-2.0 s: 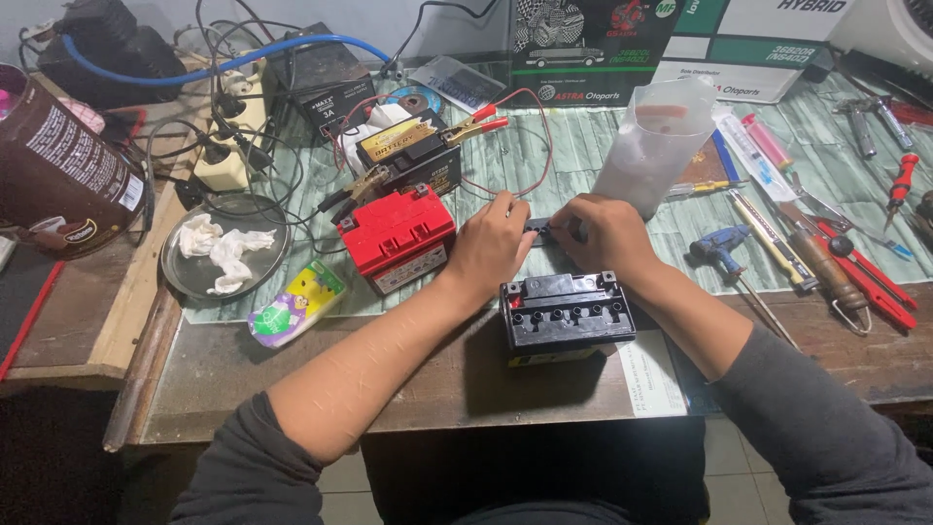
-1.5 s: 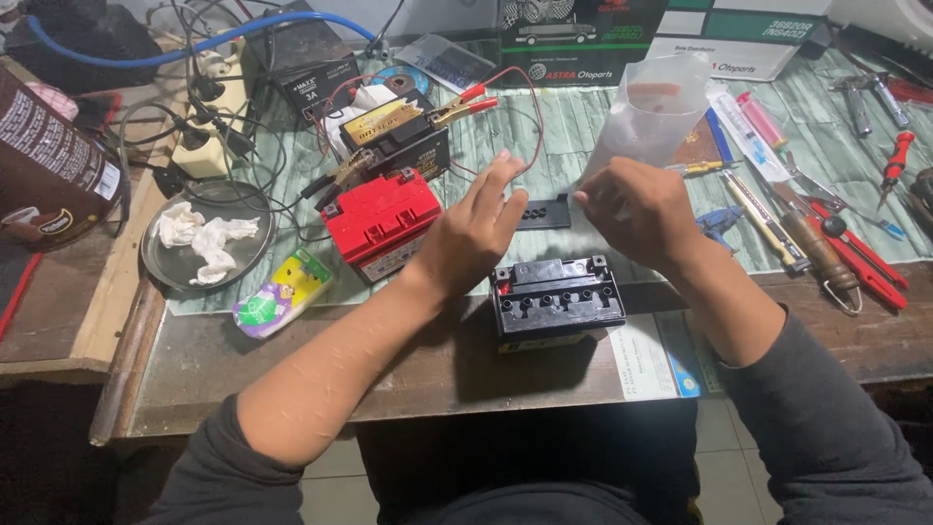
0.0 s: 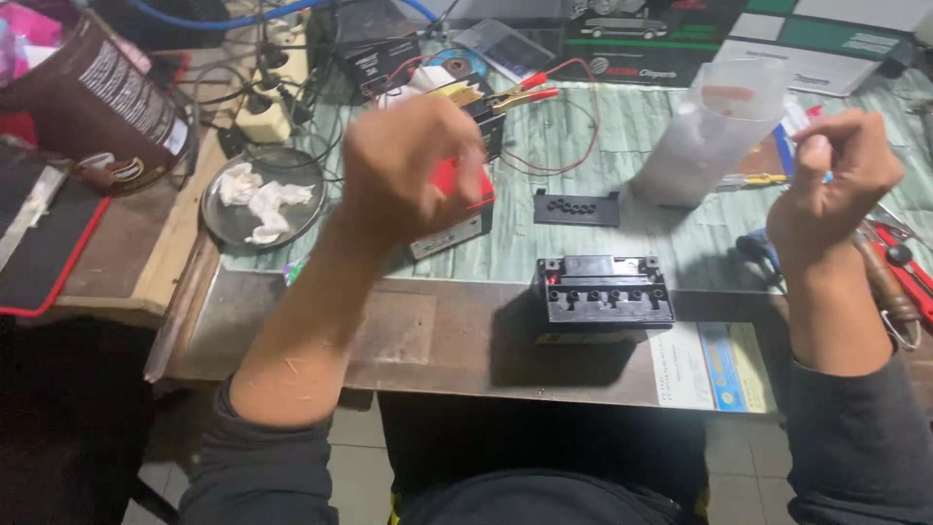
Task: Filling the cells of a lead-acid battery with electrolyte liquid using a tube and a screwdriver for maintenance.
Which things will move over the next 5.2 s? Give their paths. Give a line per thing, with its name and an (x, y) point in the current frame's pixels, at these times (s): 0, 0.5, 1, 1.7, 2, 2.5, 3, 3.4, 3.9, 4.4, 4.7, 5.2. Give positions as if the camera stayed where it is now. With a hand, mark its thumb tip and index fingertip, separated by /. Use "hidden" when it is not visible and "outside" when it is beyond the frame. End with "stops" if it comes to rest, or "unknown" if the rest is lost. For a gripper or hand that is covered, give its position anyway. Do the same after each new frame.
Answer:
black lead-acid battery: (604, 298) (604, 298) (604, 298) (603, 302) (588, 357) (582, 306) (582, 306) (582, 306) (588, 318) (629, 286) stops
red-topped battery: (455, 204) (410, 192) (393, 220) (391, 234) (391, 234) (391, 234) (381, 229) (380, 220) stops
clear syringe with blue tip: (922, 235) (922, 235) (922, 235) (922, 235) (922, 235) (922, 235) (922, 235) (922, 235) outside outside outside outside
left hand: (466, 162)/(471, 148) (504, 236)/(501, 200) (423, 290)/(420, 290) (579, 368)/(580, 261) (563, 405)/(564, 314) (527, 329)/(508, 258) (393, 266)/(351, 210) (460, 338)/(431, 267) (556, 348)/(609, 244) (626, 330)/(618, 239) stops
right hand: (821, 140)/(800, 140) (775, 155)/(760, 163) (807, 157)/(775, 168) (761, 372)/(769, 349) (770, 354)/(775, 335) (669, 366)/(687, 293) (795, 293)/(820, 253) outside outside outside outside outside

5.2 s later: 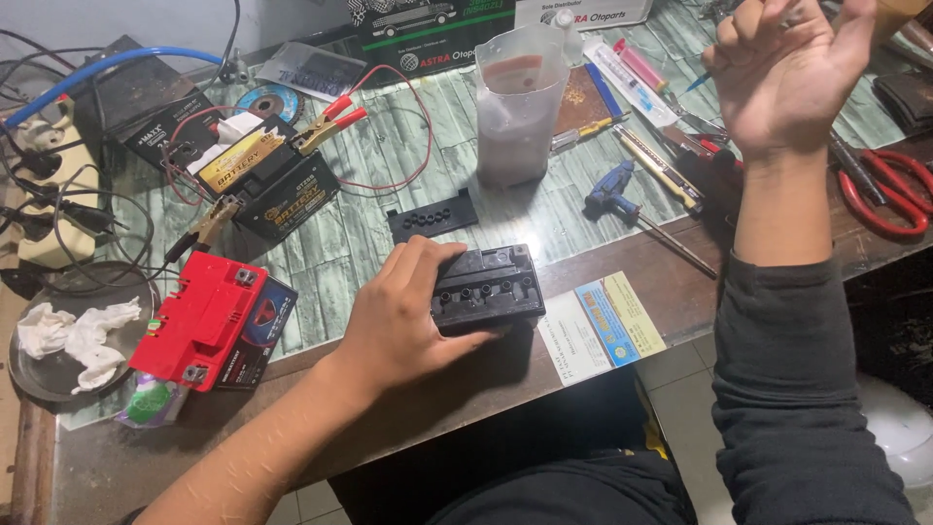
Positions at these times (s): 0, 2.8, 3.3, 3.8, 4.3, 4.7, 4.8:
black lead-acid battery: (485, 290) (463, 289) stops
clear syringe with blue tip: (717, 69) hidden hidden (635, 104) hidden hidden hidden
left hand: (500, 334)/(459, 253) outside unknown

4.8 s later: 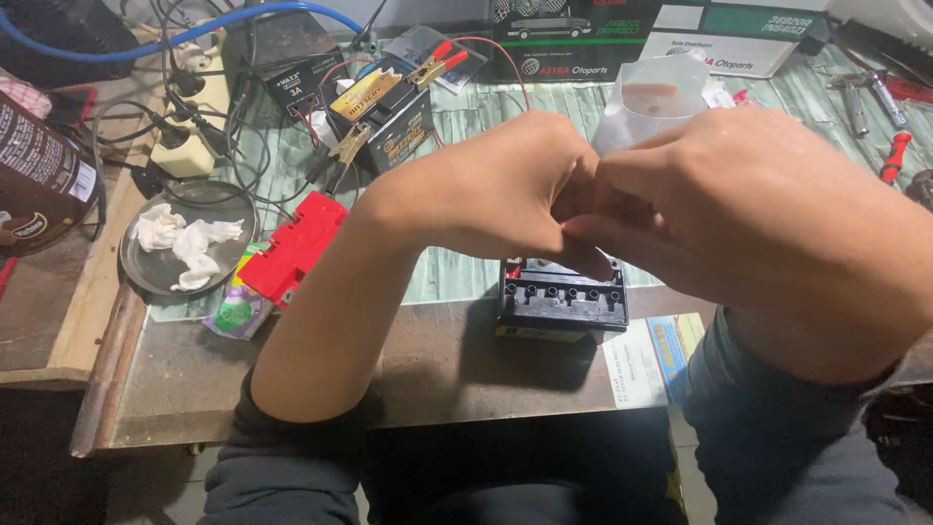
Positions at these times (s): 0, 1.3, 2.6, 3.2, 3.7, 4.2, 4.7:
clear syringe with blue tip: hidden (565, 250) (555, 253) (549, 265) (552, 266) stops
left hand: (608, 278)/(578, 256) (603, 255)/(578, 251) (550, 249)/(566, 246) (550, 257)/(554, 253) (552, 262)/(596, 253) (551, 258)/(626, 230) (556, 268)/(616, 264)
right hand: (585, 236)/(622, 222) (589, 223)/(646, 221) (574, 235)/(592, 229) (565, 248)/(593, 235) (578, 247)/(600, 242) (580, 244)/(604, 232) (583, 259)/(609, 244)

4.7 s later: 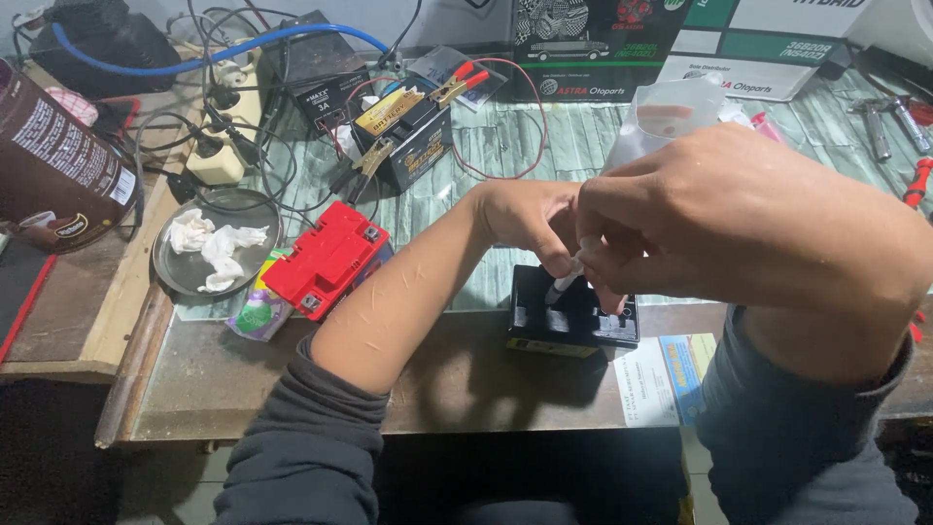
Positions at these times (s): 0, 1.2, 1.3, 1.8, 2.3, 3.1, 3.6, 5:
clear syringe with blue tip: (567, 276) (577, 257) (578, 258) (600, 221) (737, 41) (725, 72) (712, 72) hidden
left hand: (564, 276)/(625, 275) (568, 266)/(589, 273) (567, 266)/(588, 270) (584, 249)/(602, 240) (600, 37)/outside (606, 108)/(597, 95) (618, 114)/(610, 89) outside
right hand: (592, 268)/(617, 254) (621, 218)/(647, 213) (630, 207)/(646, 216) (617, 155)/(636, 151) (812, 32)/(786, 71) outside/(808, 16) outside (643, 122)/(633, 118)

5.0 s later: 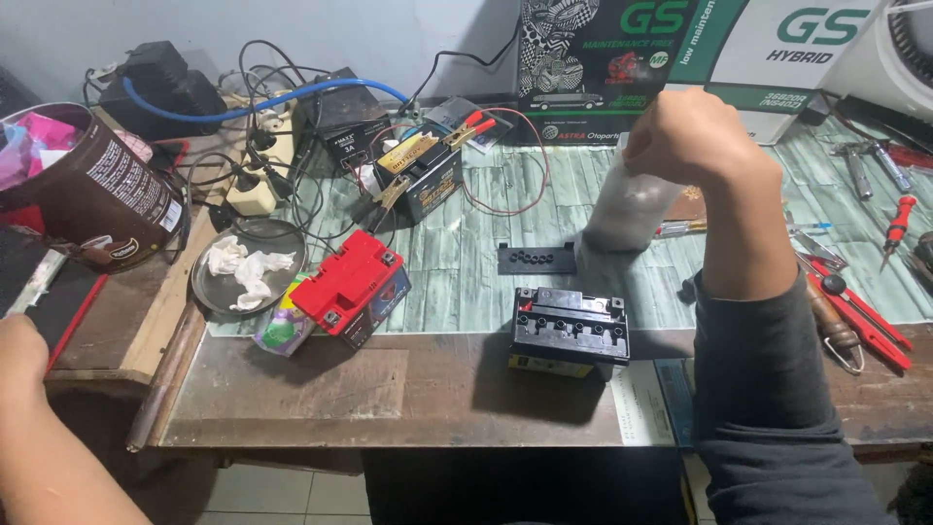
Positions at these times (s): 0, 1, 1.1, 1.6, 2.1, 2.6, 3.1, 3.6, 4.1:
clear syringe with blue tip: hidden (672, 138) (685, 128) (695, 191) (602, 273) (591, 289) (594, 302) (596, 293) (606, 290)
left hand: (14, 320)/(31, 334) (132, 217)/(100, 189) (215, 210)/(189, 178) (619, 185)/(619, 168) (616, 278)/(616, 264) (611, 293)/(612, 275) (597, 296)/(604, 290) (597, 285)/(609, 300) (604, 292)/(618, 297)
right hand: (637, 167)/(628, 163) (684, 112)/(685, 102) (706, 95)/(716, 77) (731, 156)/(734, 140) (629, 257)/(623, 252) (609, 271)/(609, 268) (602, 277)/(607, 284) (599, 284)/(620, 276) (616, 286)/(640, 258)

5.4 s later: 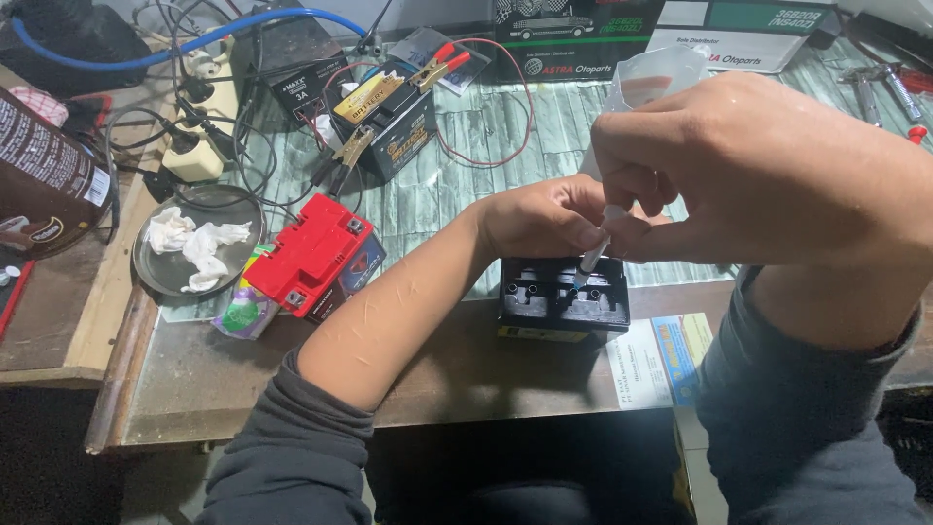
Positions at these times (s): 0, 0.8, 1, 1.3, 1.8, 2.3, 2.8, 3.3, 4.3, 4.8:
clear syringe with blue tip: (593, 254) (592, 249) (593, 247) (594, 245) (594, 245) (594, 243) (594, 242) (595, 240) (598, 223) (654, 71)
left hand: (600, 237)/(633, 248) (595, 239)/(639, 245) (596, 240)/(648, 241) (597, 245)/(671, 245) (602, 245)/(672, 245) (599, 241)/(671, 239) (593, 241)/(614, 253) (590, 244)/(610, 253) (582, 233)/(646, 241) (648, 158)/(664, 113)
right hand: (605, 230)/(649, 197) (611, 230)/(649, 192) (611, 221)/(655, 189) (598, 210)/(665, 187) (625, 228)/(665, 184) (615, 217)/(650, 166) (618, 225)/(658, 162) (617, 227)/(663, 158) (618, 161)/(673, 133) (610, 98)/(599, 117)

